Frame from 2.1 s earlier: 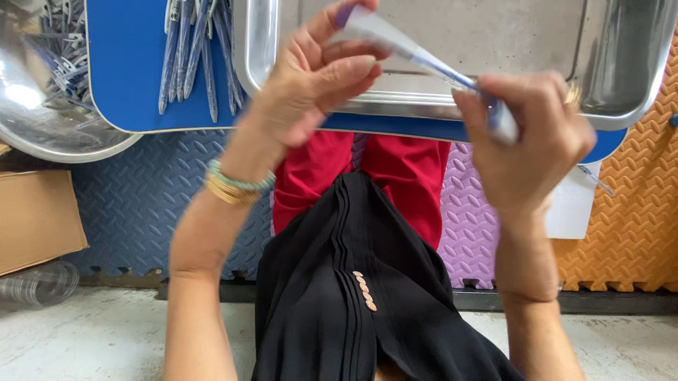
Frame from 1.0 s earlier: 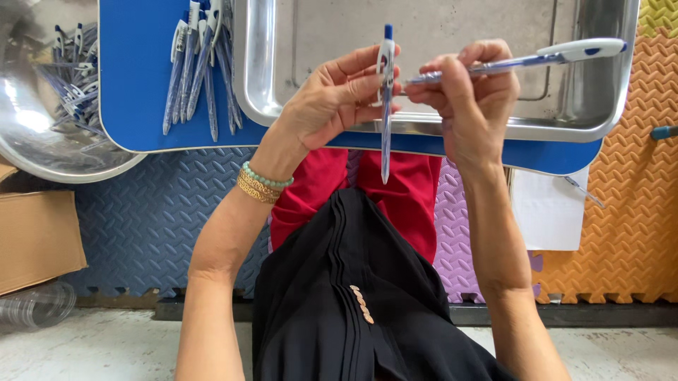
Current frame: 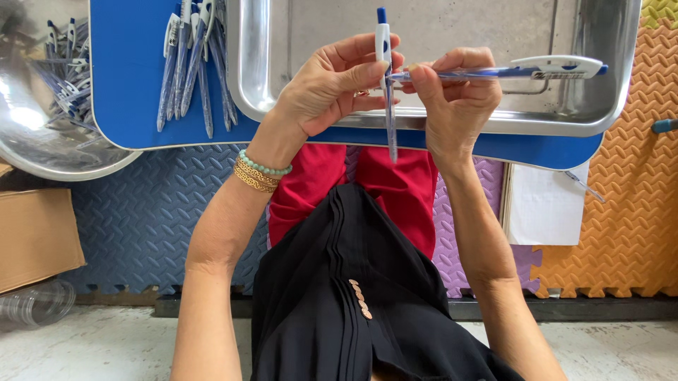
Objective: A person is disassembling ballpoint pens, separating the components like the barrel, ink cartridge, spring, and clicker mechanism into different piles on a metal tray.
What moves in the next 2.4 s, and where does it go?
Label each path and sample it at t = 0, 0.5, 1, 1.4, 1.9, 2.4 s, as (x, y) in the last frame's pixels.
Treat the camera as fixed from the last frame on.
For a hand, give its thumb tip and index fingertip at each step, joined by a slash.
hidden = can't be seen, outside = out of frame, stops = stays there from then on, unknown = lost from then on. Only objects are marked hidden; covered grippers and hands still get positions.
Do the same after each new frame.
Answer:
blue and white ballpoint pen: (500, 73) (497, 71) (509, 80) (449, 13) (449, 25) hidden
clear pen barrel with white clip: (388, 87) (385, 89) (382, 94) (391, 101) (388, 107) (340, 91)
blue pen clicker: hidden hidden hidden hidden (428, 17) (487, 8)
left hand: (380, 71)/(396, 43) (386, 68)/(396, 44) (389, 65)/(400, 50) (409, 75)/(423, 33) (408, 79)/(425, 40) (386, 66)/(406, 38)
right hand: (414, 68)/(436, 64) (412, 62)/(434, 64) (426, 60)/(443, 63) (427, 6)/(410, 23) outside/(424, 10) outside/(528, 33)

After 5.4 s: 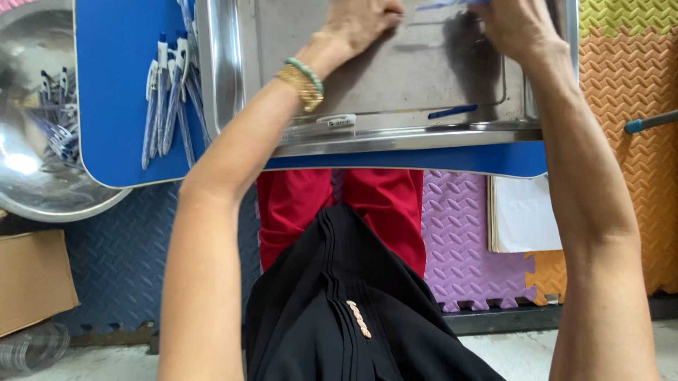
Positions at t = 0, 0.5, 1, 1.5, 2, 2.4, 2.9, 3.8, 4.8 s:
blue and white ballpoint pen: hidden hidden (598, 123) (508, 198) (491, 177) (450, 161) (455, 149) (437, 55) (572, 44)
clear pen barrel with white clip: hidden hidden hidden (165, 81) (242, 130) (341, 132) (352, 132) (355, 147) (325, 98)

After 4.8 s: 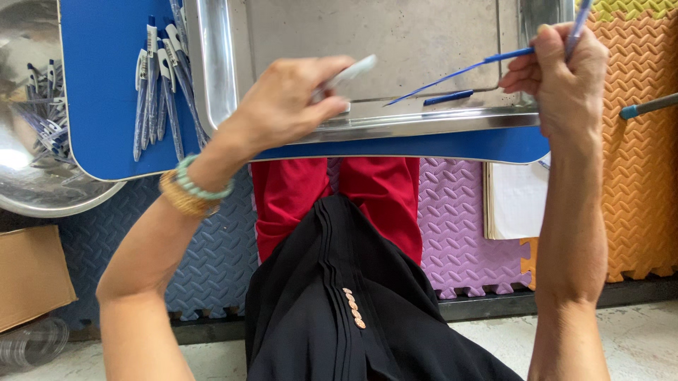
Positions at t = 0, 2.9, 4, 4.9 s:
blue and white ballpoint pen: (577, 26) hidden (438, 45) (460, 66)
clear pen barrel with white clip: (323, 88) (288, 113) stops
clear pen barrel with white clip: hidden hidden (290, 88) (311, 92)
blue pen clicker: (511, 55) (458, 96) stops
blue ink cartridge: (436, 81) hidden hidden outside
left hand: (350, 107)/(362, 70) (160, 34)/(150, 34) (295, 107)/(298, 66) (312, 89)/(322, 60)
right hand: (541, 27)/(534, 46) outside (371, 82)/(377, 82) (389, 76)/(393, 65)

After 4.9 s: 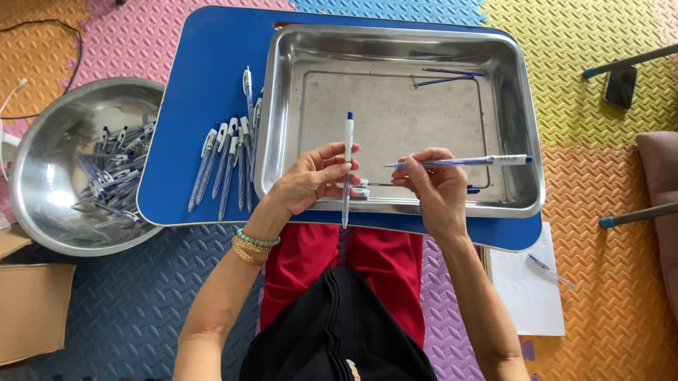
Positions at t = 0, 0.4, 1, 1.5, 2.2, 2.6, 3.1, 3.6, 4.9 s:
blue and white ballpoint pen: (461, 162) (462, 165) (453, 144) (445, 147) (454, 145) (450, 145) (450, 146) (449, 148) (463, 148)
clear pen barrel with white clip: (347, 169) (350, 172) (367, 164) (365, 169) (369, 164) (366, 166) (365, 167) (365, 168) (379, 168)
left hand: (349, 167)/(358, 148) (352, 167)/(361, 149) (366, 163)/(377, 145) (366, 167)/(377, 146) (368, 162)/(382, 142) (366, 166)/(378, 145) (365, 165)/(377, 145) (365, 166)/(377, 146) (379, 170)/(393, 148)
right hand: (409, 163)/(412, 156) (411, 164)/(415, 160) (397, 142)/(402, 138) (389, 148)/(392, 140) (398, 140)/(405, 138) (394, 143)/(399, 139) (395, 144)/(398, 139) (396, 144)/(399, 141) (400, 144)/(407, 143)

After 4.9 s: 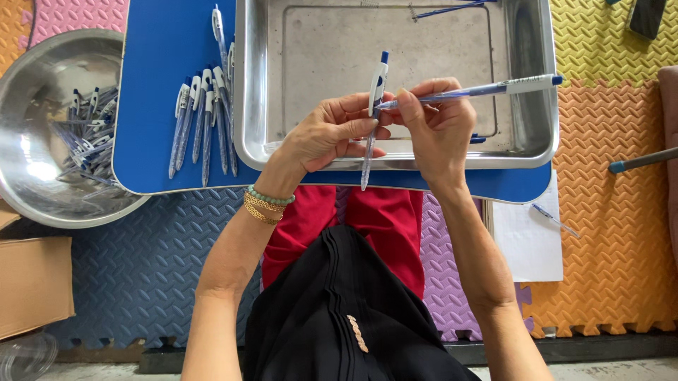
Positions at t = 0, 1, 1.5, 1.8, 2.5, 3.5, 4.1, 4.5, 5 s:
blue and white ballpoint pen: (470, 92) (480, 116) (436, 28) (451, 27) (492, 74) (497, 30) (480, 22) (478, 16) (403, 135)
clear pen barrel with white clip: (374, 121) (357, 127) (362, 132) (381, 135) (365, 139) (316, 71) (319, 138) stops
blue pen clicker: hidden hidden hidden (415, 64) (394, 118) (394, 118) (394, 118) (394, 118) (393, 132)
left hand: (374, 123)/(389, 97) (360, 123)/(370, 102) (366, 131)/(385, 106) (388, 134)/(407, 110) (369, 137)/(389, 101) (317, 78)/(333, 71) (337, 95)/(332, 84) (353, 47)/(355, 44) (383, 31)/(379, 29)
right hand: (396, 91)/(405, 89) (441, 101)/(417, 127) (396, 56)/(382, 66) (424, 34)/(419, 54) (481, 83)/(483, 97) (470, 40)/(468, 45) (459, 36)/(457, 35) (456, 26)/(453, 25) (393, 145)/(387, 132)

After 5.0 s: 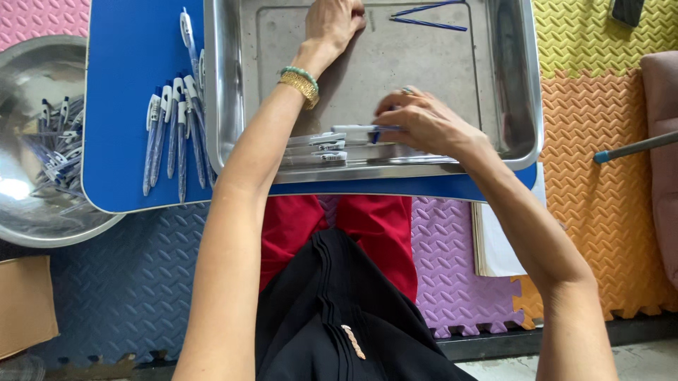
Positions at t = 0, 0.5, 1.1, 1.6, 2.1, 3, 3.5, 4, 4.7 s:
blue and white ballpoint pen: (390, 129) (433, 134) (436, 130) (436, 127) (454, 107) (437, 133) (444, 138) (439, 144) (440, 150)
blue and white ballpoint pen: (149, 143) (149, 143) (149, 143) (149, 143) (149, 145) (148, 146) (143, 126) (179, 111) (275, 121)
blue pen clicker: (379, 127) (425, 144) (426, 141) (426, 141) (447, 132) hidden hidden hidden hidden
small metal spring: (360, 17) (366, 13) (374, 8) (364, 18) (367, 24) stops
left hand: (365, 21)/(361, 19) (375, 17)/outside (375, 14)/(373, 2) (369, 27)/(364, 5) (204, 53)/(191, 24) (171, 125)/(154, 112) (167, 126)/(153, 111) (206, 93)/(197, 71) (282, 103)/(284, 87)
right hand: (379, 140)/(373, 127) (432, 142)/(432, 138) (431, 138)/(428, 135) (431, 134)/(432, 132) (446, 117)/(449, 112) (426, 143)/(427, 139) (431, 144)/(431, 139) (425, 147)/(423, 140) (425, 152)/(421, 147)

